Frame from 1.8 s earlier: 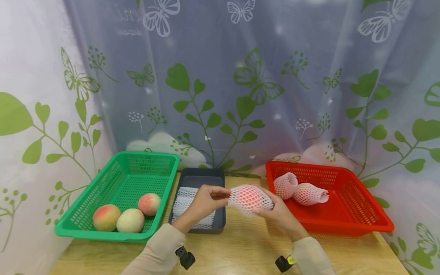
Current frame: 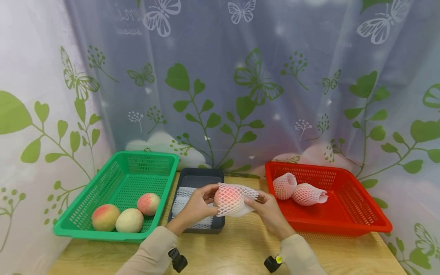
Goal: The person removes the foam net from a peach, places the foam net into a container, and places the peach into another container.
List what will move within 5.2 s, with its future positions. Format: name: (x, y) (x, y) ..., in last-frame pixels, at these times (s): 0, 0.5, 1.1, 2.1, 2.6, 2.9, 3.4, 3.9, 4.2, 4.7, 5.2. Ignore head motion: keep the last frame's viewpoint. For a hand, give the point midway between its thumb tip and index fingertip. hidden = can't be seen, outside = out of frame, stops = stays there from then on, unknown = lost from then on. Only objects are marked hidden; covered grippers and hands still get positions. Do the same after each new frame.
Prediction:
pink-red peach: (228, 199) (218, 195) (184, 185) (131, 185) (128, 193) (129, 195) (129, 196) (129, 198) stops
white foam net: (236, 199) (235, 197) (233, 191) (211, 180) (200, 184) (198, 190) (195, 197) (196, 197) (195, 197) (198, 192) (202, 191)
left hand: (222, 193) (216, 191) (184, 182) (134, 181) (132, 187) (133, 189) (133, 192) (133, 193) (133, 193) (132, 191) (132, 189)
right hand: (243, 193) (244, 189) (243, 185) (223, 178) (212, 182) (209, 191) (207, 196) (208, 196) (207, 195) (209, 190) (212, 183)

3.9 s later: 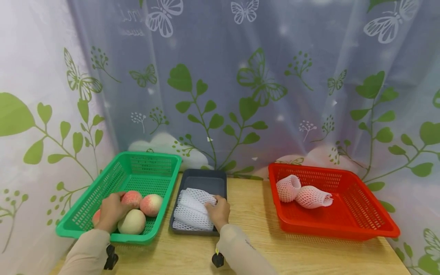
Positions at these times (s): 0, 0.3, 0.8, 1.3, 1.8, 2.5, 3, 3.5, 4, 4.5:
white foam net: (197, 199) (197, 199) (200, 195) (204, 193) stops
left hand: (135, 194) (135, 194) (134, 192) (134, 190) (148, 182) (187, 179) (214, 185) (241, 193) (262, 200) (276, 207)
right hand: (210, 197) (210, 197) (212, 191) (214, 184) (226, 174) (258, 169) (280, 173) (302, 179) (315, 184) (317, 187)

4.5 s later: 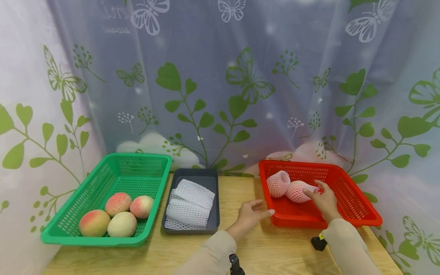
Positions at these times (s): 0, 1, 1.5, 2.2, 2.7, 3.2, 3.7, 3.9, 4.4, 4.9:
yellow-pink peach: (298, 192) (297, 191) (296, 194) (298, 193) (300, 189) (308, 185) (313, 181) (312, 179) (301, 176) (276, 185)
white foam net: (300, 192) (297, 191) (295, 194) (297, 193) (300, 189) (306, 185) (311, 180) (310, 178) (299, 176) (274, 185)
left hand: (267, 203) (269, 204) (269, 205) (269, 205) (269, 205) (270, 205) (269, 205) (269, 205) (261, 194) (254, 186)
right hand: (305, 182) (295, 187) (290, 190) (293, 189) (297, 186) (302, 182) (308, 176) (307, 174) (295, 173) (271, 181)

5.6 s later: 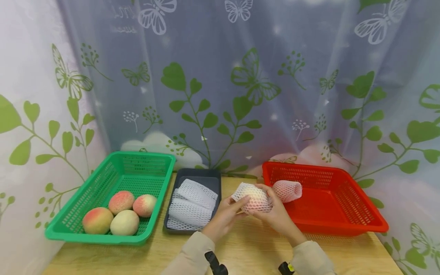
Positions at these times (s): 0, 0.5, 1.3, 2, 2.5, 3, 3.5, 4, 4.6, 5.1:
yellow-pink peach: (254, 199) (248, 201) (244, 212) stops
white foam net: (252, 198) (246, 200) (243, 216) stops
left hand: (248, 192) (242, 194) (238, 202) (237, 204) (235, 204) (235, 204) (233, 204) (226, 193) (201, 187) (193, 185)
right hand: (251, 195) (248, 196) (249, 207) (250, 210) (247, 209) (248, 209) (250, 205) (254, 194) (277, 192) unknown

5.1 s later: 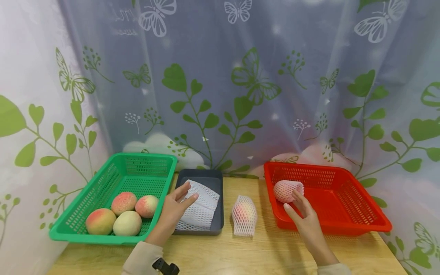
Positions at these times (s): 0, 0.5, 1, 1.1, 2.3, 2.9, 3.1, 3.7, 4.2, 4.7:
yellow-pink peach: (244, 212) (244, 212) (244, 212) (244, 212) (245, 212) (247, 209) (246, 207) (244, 205) (246, 203) (242, 206)
white foam net: (244, 216) (244, 216) (244, 216) (244, 216) (244, 214) (246, 209) (244, 205) (243, 204) (243, 202) (240, 206)
left hand: (195, 185) (203, 187) (222, 189) (224, 190) (238, 199) (238, 198) (237, 198) (229, 198) (223, 193) (222, 192)

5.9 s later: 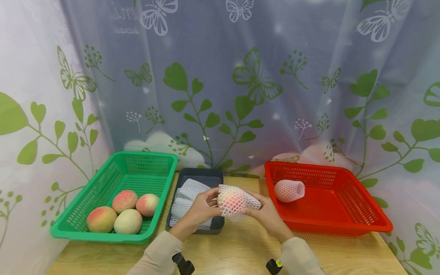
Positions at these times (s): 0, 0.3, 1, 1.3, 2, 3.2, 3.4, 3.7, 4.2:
yellow-pink peach: (232, 202) (229, 200) (210, 188) (189, 177) (152, 169) (149, 181) (152, 184) (152, 185) (154, 188)
white foam net: (236, 202) (235, 200) (233, 190) (232, 187) (222, 173) (206, 176) (202, 184) (200, 190) (201, 193)
left hand: (227, 195) (223, 194) (208, 183) (187, 173) (154, 164) (151, 175) (154, 178) (155, 179) (157, 184)
right hand: (240, 196) (243, 195) (245, 185) (242, 180) (233, 169) (217, 177) (214, 183) (212, 188) (210, 191)

